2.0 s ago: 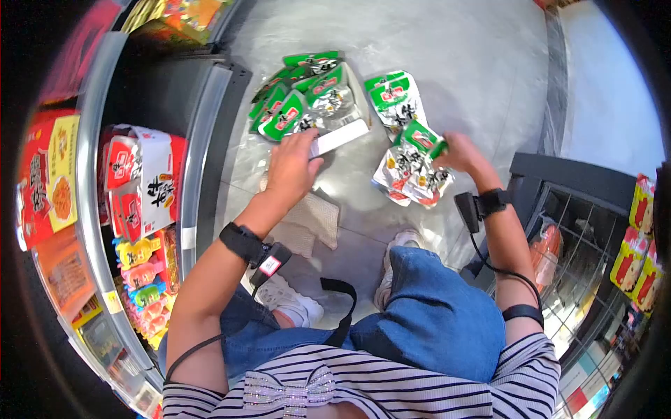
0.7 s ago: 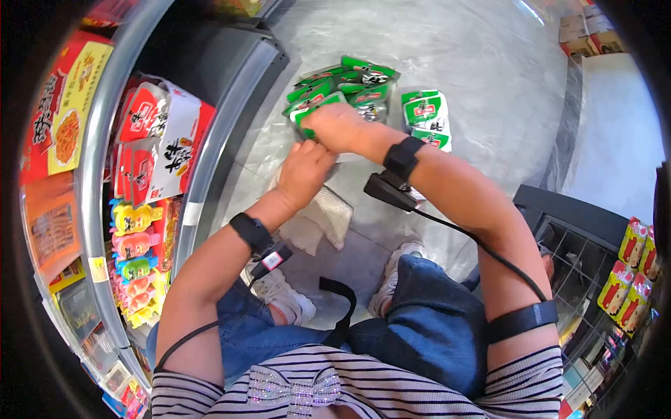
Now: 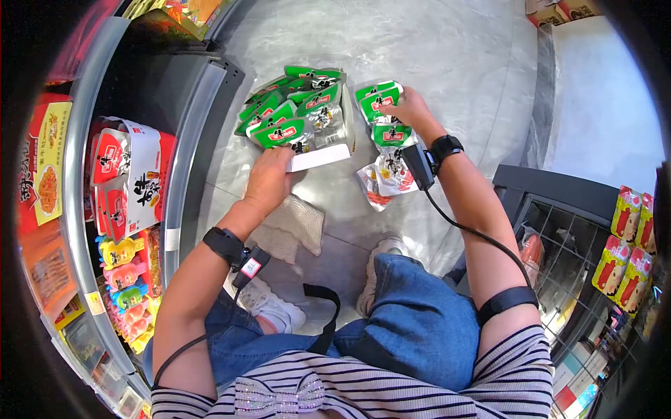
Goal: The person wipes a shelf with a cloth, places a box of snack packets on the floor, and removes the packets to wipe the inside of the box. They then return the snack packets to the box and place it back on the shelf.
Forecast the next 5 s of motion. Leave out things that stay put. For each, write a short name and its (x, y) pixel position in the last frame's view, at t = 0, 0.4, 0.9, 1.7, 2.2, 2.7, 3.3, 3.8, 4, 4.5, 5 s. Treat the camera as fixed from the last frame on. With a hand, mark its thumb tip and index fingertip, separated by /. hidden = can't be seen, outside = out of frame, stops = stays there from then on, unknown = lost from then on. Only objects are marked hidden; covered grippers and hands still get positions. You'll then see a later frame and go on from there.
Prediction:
white display box of green snack packets: (300, 118) (299, 119) (290, 126) (290, 126) (290, 126) (289, 127) (292, 124) (292, 128) (292, 123) stops
stack of green and white snack packets: (381, 106) (395, 105) (319, 89) (317, 123) (313, 128) (312, 127) (307, 124) (303, 128) (301, 119) (309, 121) (309, 121)
left hand: (290, 171)/(291, 159) (294, 171)/(297, 157) (309, 159)/(312, 138) (300, 171)/(307, 150) (304, 176)/(305, 152) (328, 174)/(319, 157) (327, 172)/(324, 149) (325, 177)/(327, 150) (325, 170)/(326, 142) (330, 170)/(322, 142) (310, 149)/(309, 133)
right hand: (379, 110)/(394, 93) (400, 95)/(404, 87) (336, 71)/(342, 63) (329, 114)/(334, 100) (325, 119)/(326, 108) (320, 116)/(328, 110) (315, 124)/(315, 106) (320, 120)/(316, 118) (315, 113)/(309, 101) (374, 106)/(387, 101) (385, 148)/(398, 137)

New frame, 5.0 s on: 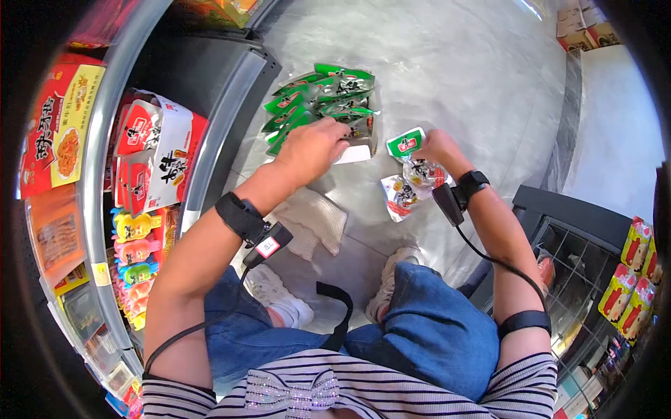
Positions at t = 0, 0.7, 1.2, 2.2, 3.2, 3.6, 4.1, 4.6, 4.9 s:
green and white snack packet: (416, 160) (417, 157) (453, 104) (336, 141) (340, 143) (340, 143) hidden hidden hidden
green and white snack packet: (402, 196) (402, 196) (402, 196) (402, 196) (405, 193) (403, 190) (394, 128) (332, 137) (284, 103)
left hand: (345, 149)/(345, 132) (332, 118)/(326, 118) (330, 114)/(320, 113) (319, 146)/(317, 143) (311, 126)/(314, 100) (285, 105)/(282, 88) (347, 144)/(341, 141) (311, 110)/(304, 119) (265, 63)/(254, 55)
right hand: (414, 157)/(428, 147) (428, 165)/(437, 158) (435, 125)/(428, 116) (355, 144)/(358, 132) (420, 188)/(440, 161) (421, 178)/(428, 175) (430, 103)/(421, 97) (353, 96)/(349, 70) (276, 77)/(298, 57)

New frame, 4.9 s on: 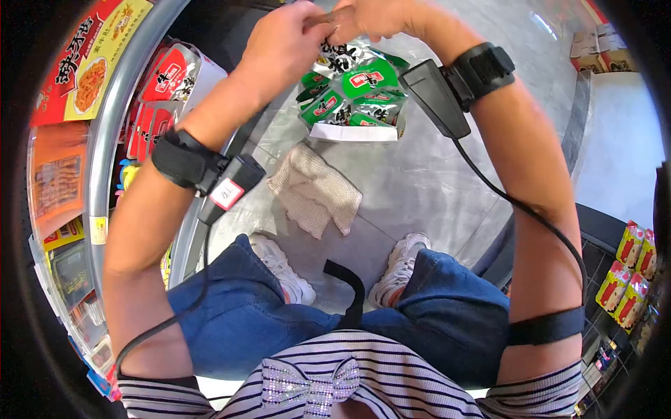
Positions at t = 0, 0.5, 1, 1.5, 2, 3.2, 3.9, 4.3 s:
green and white snack packet: (354, 63) (386, 52) (392, 65) (381, 89) (317, 105) (333, 118) (339, 117) (340, 115)
left hand: (328, 29)/(317, 20) (361, 129)/(363, 111) (373, 101)/(368, 100) (353, 139)/(349, 133) (320, 138)/(323, 133) (323, 142)/(323, 140) (326, 121)/(327, 119) (327, 120)/(329, 116)
right hand: (334, 44)/(353, 33) (403, 23)/(406, 24) (409, 51)/(408, 49) (397, 71)/(398, 76) (338, 93)/(338, 91) (346, 124)/(347, 124) (347, 122)/(348, 120) (347, 120)/(346, 117)

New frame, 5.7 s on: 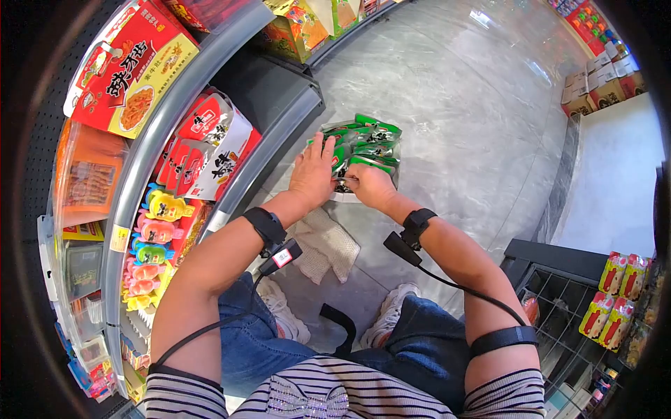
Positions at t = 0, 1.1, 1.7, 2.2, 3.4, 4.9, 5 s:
white display box of green snack packets: (356, 157) (354, 159) (354, 160) (361, 158) (369, 163) (351, 76) (355, 73)
left hand: (331, 182)/(331, 138) (306, 156)/(309, 163) (314, 152)/(315, 167) (329, 175)/(332, 185) (338, 180)/(332, 187) (441, 77)/(436, 100) (425, 74)/(422, 97)
right hand: (350, 179)/(351, 179) (402, 164)/(410, 163) (394, 166)/(401, 168) (405, 157)/(414, 175) (388, 184)/(387, 182) (429, 110)/(428, 109) (424, 106)/(423, 105)

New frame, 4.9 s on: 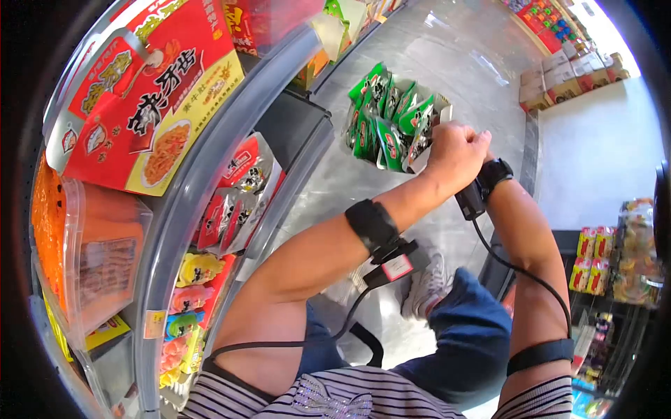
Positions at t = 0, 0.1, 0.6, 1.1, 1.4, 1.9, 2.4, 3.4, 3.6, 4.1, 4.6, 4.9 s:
white display box of green snack packets: (398, 120) (401, 117) (408, 124) (414, 135) (412, 134) (417, 127) stops
white woven cloth: (333, 312) (333, 312) (333, 312) (366, 240) (379, 158) (349, 80) (326, 88) hidden hidden (273, 113) (280, 114) (272, 116)
left hand: (485, 135)/(475, 149) (472, 130)/(464, 145) (368, 241)/(366, 236) (351, 251)/(349, 242) (347, 187)/(337, 186) (322, 137)/(297, 112) (315, 160)/(299, 129) (320, 158)/(301, 134) (319, 158)/(303, 132) (319, 158)/(309, 134) (311, 159)/(301, 132) (311, 160)/(302, 136)
right hand: (443, 142)/(438, 139) (435, 137)/(432, 134) (428, 139)/(424, 136) (431, 143)/(425, 144) (431, 139)/(425, 144) (440, 155)/(434, 162) (299, 100)/(291, 92) (236, 101)/(227, 95) (242, 103)/(232, 96) (261, 120)/(249, 113) (259, 132)/(250, 119) (267, 122)/(258, 105)

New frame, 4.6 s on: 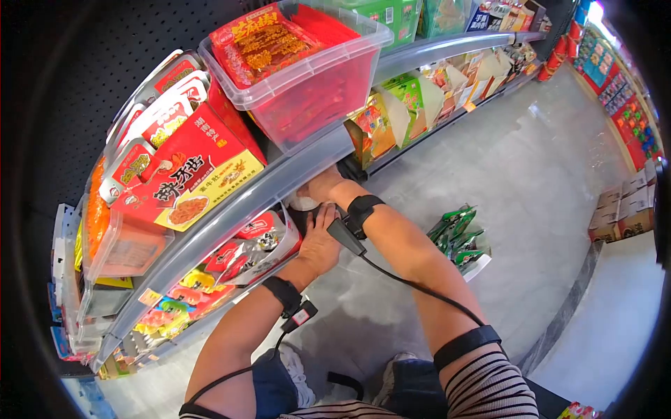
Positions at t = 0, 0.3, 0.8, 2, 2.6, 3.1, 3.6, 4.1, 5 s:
white display box of green snack packets: (457, 243) (457, 243) (457, 243) (457, 243) (457, 243) (457, 243) (457, 243) (454, 251) (386, 226)
white woven cloth: (303, 200) (300, 197) (330, 186) hidden hidden (332, 210) (402, 261) (350, 271) (353, 305)
left hand: (336, 241)/(336, 213) (337, 241)/(338, 216) (345, 241)/(338, 208) (340, 227)/(340, 207) (343, 237)/(342, 205) (350, 242)/(349, 214) (396, 225)/(407, 231) (354, 256)/(355, 253) (364, 303)/(356, 288)
right hand: (300, 198)/(299, 180) (312, 190)/(312, 170) (331, 194)/(339, 186) (294, 181)/(290, 166) (295, 175)/(289, 163) (339, 193)/(325, 182) (426, 248)/(407, 225) (469, 274)/(470, 275) (429, 248)/(421, 241)

